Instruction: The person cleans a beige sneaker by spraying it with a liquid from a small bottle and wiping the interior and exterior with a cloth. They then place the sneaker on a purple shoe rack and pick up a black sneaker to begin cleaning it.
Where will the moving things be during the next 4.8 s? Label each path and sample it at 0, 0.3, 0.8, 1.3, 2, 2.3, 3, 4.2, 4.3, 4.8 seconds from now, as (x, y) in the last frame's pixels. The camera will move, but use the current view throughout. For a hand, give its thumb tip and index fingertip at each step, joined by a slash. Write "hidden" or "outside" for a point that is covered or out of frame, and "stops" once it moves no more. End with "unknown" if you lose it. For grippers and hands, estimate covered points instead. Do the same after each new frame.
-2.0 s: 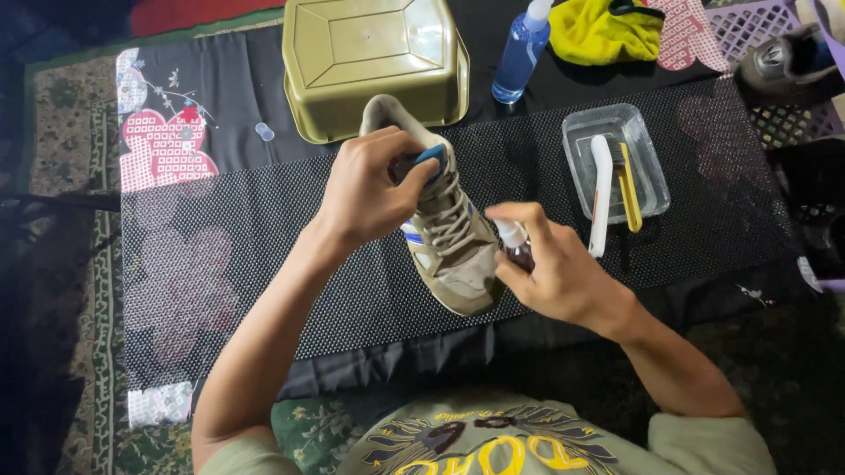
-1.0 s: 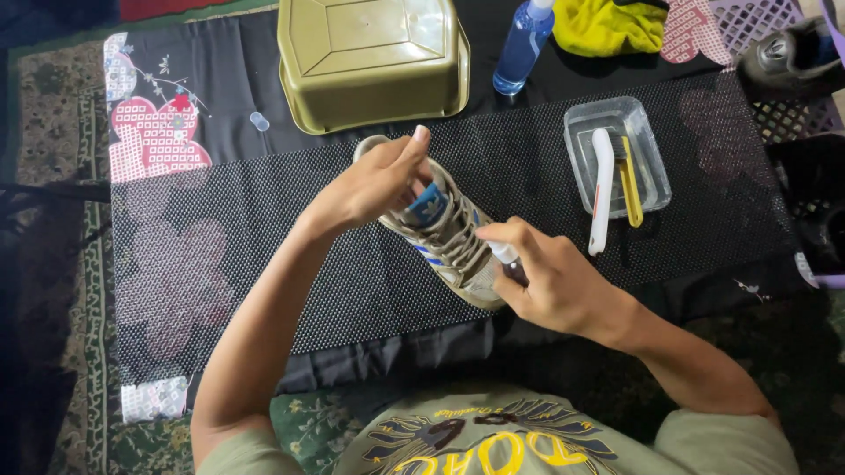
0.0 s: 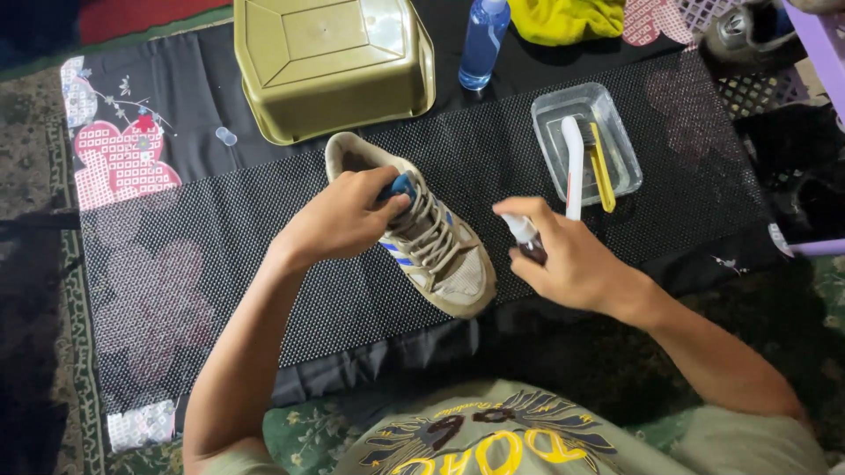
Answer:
beige sneaker with blue stripes: (420, 227) (416, 224) (416, 184) (407, 197) (397, 238) (396, 238) (392, 231) (339, 230) (328, 236) (378, 269)
small purple spray bottle: (528, 239) (507, 218) (502, 236) (566, 220) (526, 221) (497, 226) (521, 231) (491, 210) (492, 212) (499, 174)
left hand: (403, 197)/(400, 203) (399, 180)/(392, 188) (397, 141)/(394, 151) (390, 172)/(386, 173) (355, 225)/(395, 226) (363, 228)/(395, 228) (399, 260)/(418, 242) (308, 257)/(308, 222) (267, 269)/(281, 233) (368, 350)/(340, 316)
right hand: (518, 257)/(501, 210) (500, 236)/(478, 188) (489, 236)/(463, 201) (541, 229)/(542, 177) (523, 238)/(496, 201) (495, 243)/(458, 202) (515, 244)/(488, 207) (475, 230)/(459, 177) (474, 229)/(463, 177) (485, 197)/(470, 143)

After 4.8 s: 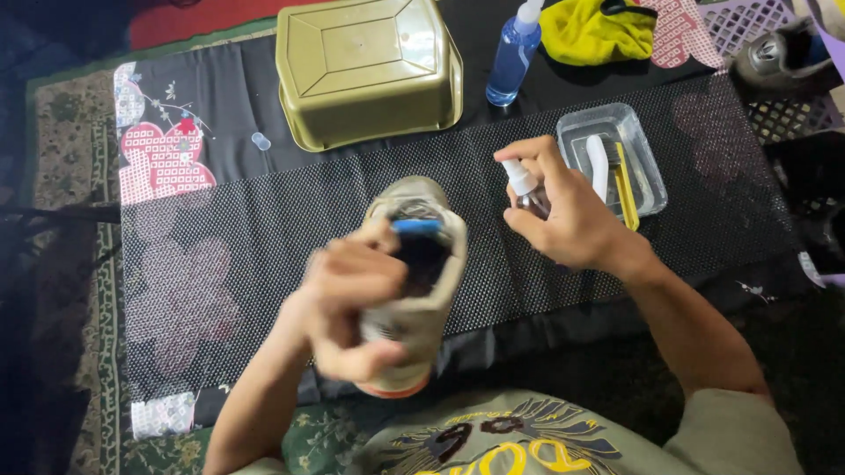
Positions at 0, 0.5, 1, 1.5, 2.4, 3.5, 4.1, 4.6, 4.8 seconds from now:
beige sneaker with blue stripes: (412, 277) (407, 242) (394, 239) (354, 252) (354, 252) (367, 246) (375, 243) (381, 241) (384, 249)
small purple spray bottle: (528, 190) (461, 220) (426, 168) (397, 279) (406, 286) (380, 275) (372, 250) (404, 251) (452, 228)
left hand: (401, 355)/(371, 320) (422, 360)/(431, 340) (424, 359)/(441, 340) (260, 332)/(287, 246) (235, 272)/(285, 219) (345, 230)/(354, 214) (347, 228)/(360, 213) (356, 238)/(355, 223) (368, 288)/(369, 258)
right hand: (513, 212)/(501, 159) (468, 240)/(432, 210) (432, 190)/(397, 156) (413, 284)/(361, 271) (410, 302)/(360, 277) (408, 265)/(354, 289) (402, 241)/(347, 262) (423, 269)/(364, 257) (458, 256)/(428, 200)

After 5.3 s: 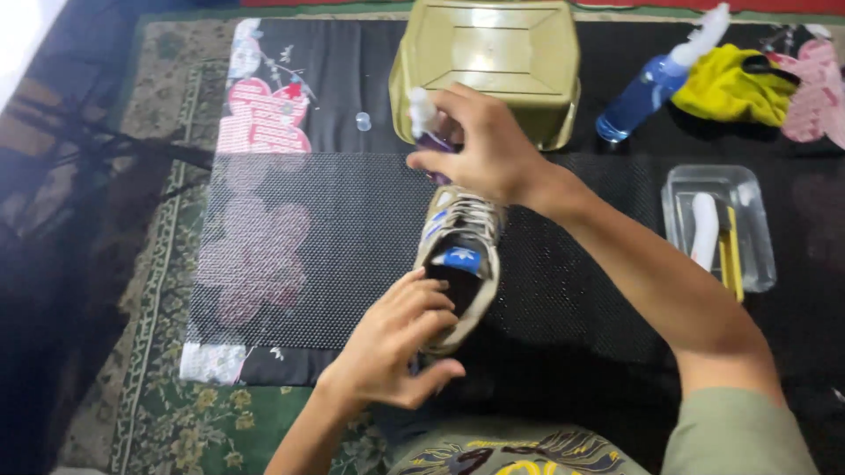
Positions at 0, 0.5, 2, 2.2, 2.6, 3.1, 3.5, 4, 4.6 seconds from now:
beige sneaker with blue stripes: (458, 261) (458, 261) (458, 261) (458, 261) (458, 261) (458, 261) (455, 255) (511, 255) (757, 287)
small purple spray bottle: (430, 135) (379, 108) (368, 143) (367, 152) (355, 100) (355, 98) (350, 111) stops
small clear bottle cap: (363, 121) (363, 119) (333, 115) (332, 118) (340, 77) (338, 70) (338, 74) (338, 74) hidden
left hand: (465, 370)/(454, 325) (371, 130)/(366, 102) (328, 109)/(331, 87) (325, 111)/(328, 89) (335, 129)/(298, 89) (439, 286)/(421, 218) (422, 275)/(419, 243) (479, 283)/(471, 260) (765, 325)/(762, 261)
right hand: (410, 166)/(422, 128) (355, 128)/(365, 108) (346, 158)/(343, 135) (340, 159)/(338, 138) (332, 116)/(338, 97) (342, 123)/(353, 68) (443, 243)/(454, 204) (535, 285)/(558, 246) outside

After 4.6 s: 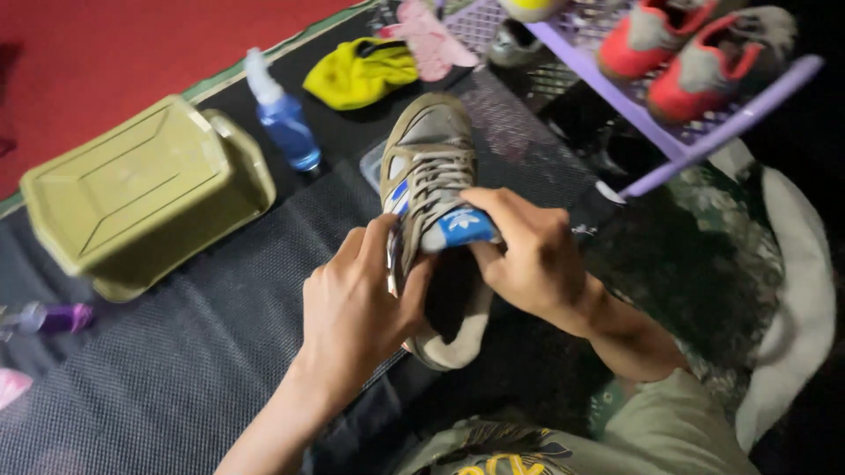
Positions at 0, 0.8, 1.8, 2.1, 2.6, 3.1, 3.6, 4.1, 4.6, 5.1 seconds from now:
beige sneaker with blue stripes: (436, 224) (481, 59) (436, 1) outside outside outside (462, 0) outside outside (477, 6)
beige sneaker with heel logo: (515, 45) (515, 45) (515, 45) (494, 41) (499, 50) (501, 44) (503, 53) (502, 50) (506, 57) (503, 48)
left hand: (426, 265)/(395, 222) (490, 136)/(452, 45) (436, 35)/outside (444, 30)/outside (448, 23)/outside (456, 14)/outside (463, 15)/outside (477, 12)/outside (495, 12)/outside (491, 18)/outside
right hand: (468, 223)/(457, 204) (510, 44)/(508, 26) (447, 32)/outside (475, 54)/(507, 13) (492, 34)/(511, 29) (493, 41)/(515, 29) (494, 52)/(521, 38) (493, 58)/(516, 39) (505, 61)/(524, 39) (499, 53)/(515, 33)

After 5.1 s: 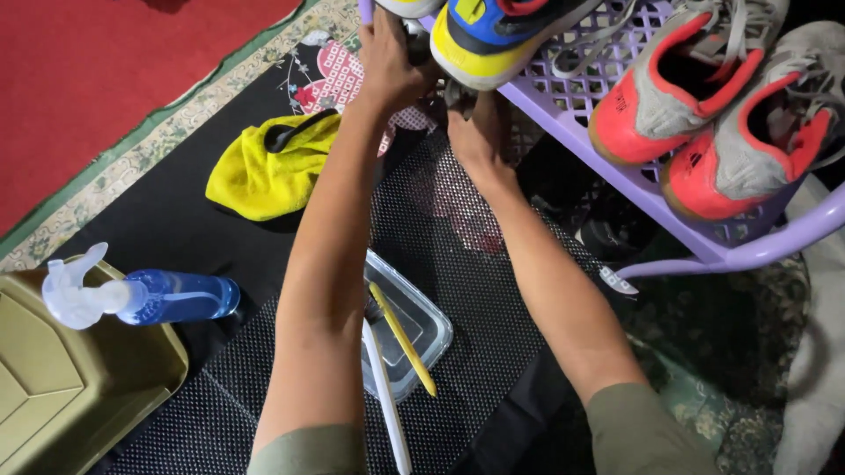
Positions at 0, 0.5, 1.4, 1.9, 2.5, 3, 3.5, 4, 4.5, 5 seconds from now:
beige sneaker with blue stripes: (417, 46) (417, 53) (412, 60) stops
black sneaker with white toe cap: hidden hidden (547, 178) (549, 173) (551, 167) (550, 180) (541, 216) (523, 286) (361, 453) outside
left hand: (437, 58)/outside (443, 62)/(423, 21) (413, 89)/(401, 57) (448, 220)/(440, 187) (455, 266)/(462, 245) (504, 287)/(514, 259) (504, 250)/(507, 236) (503, 232)/(495, 250) outside/(315, 407) outside
right hand: (454, 105)/(472, 75) (459, 114)/(475, 80) (443, 113)/(462, 90) (480, 150)/(504, 151) (547, 177)/(552, 189) (545, 191)/(577, 169) (529, 237)/(561, 224) (527, 413)/(560, 403) outside outside

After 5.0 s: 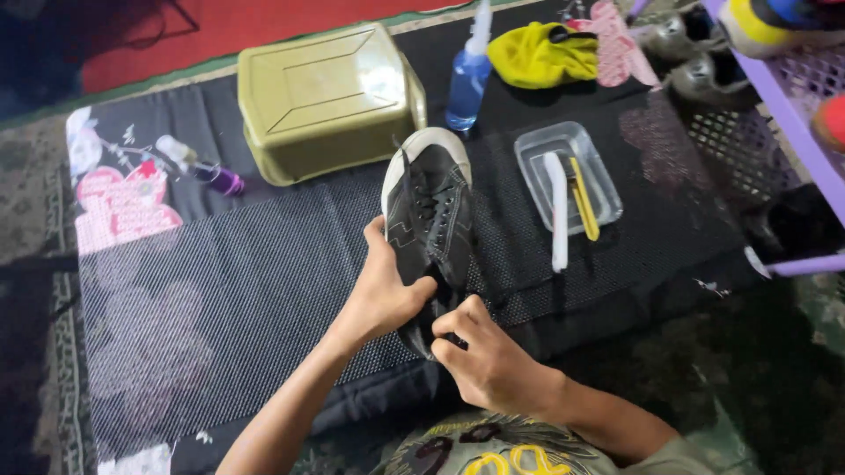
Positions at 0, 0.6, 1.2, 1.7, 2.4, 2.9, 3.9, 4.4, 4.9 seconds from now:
black sneaker with white toe cap: (430, 237) (396, 252) stops
left hand: (427, 276)/(395, 222) (387, 285)/(355, 253) (390, 289)/(373, 275) (385, 285)/(369, 273) (389, 279)/(376, 271) (392, 279)/(380, 273) (390, 277)/(378, 276) stops
right hand: (447, 343)/(443, 354) (430, 338)/(432, 350) (427, 281)/(432, 268) (421, 279)/(430, 279) (391, 257)/(388, 254) (394, 240)/(403, 242) (389, 246)/(395, 250) (394, 236)/(368, 230) (386, 188)/(394, 196)

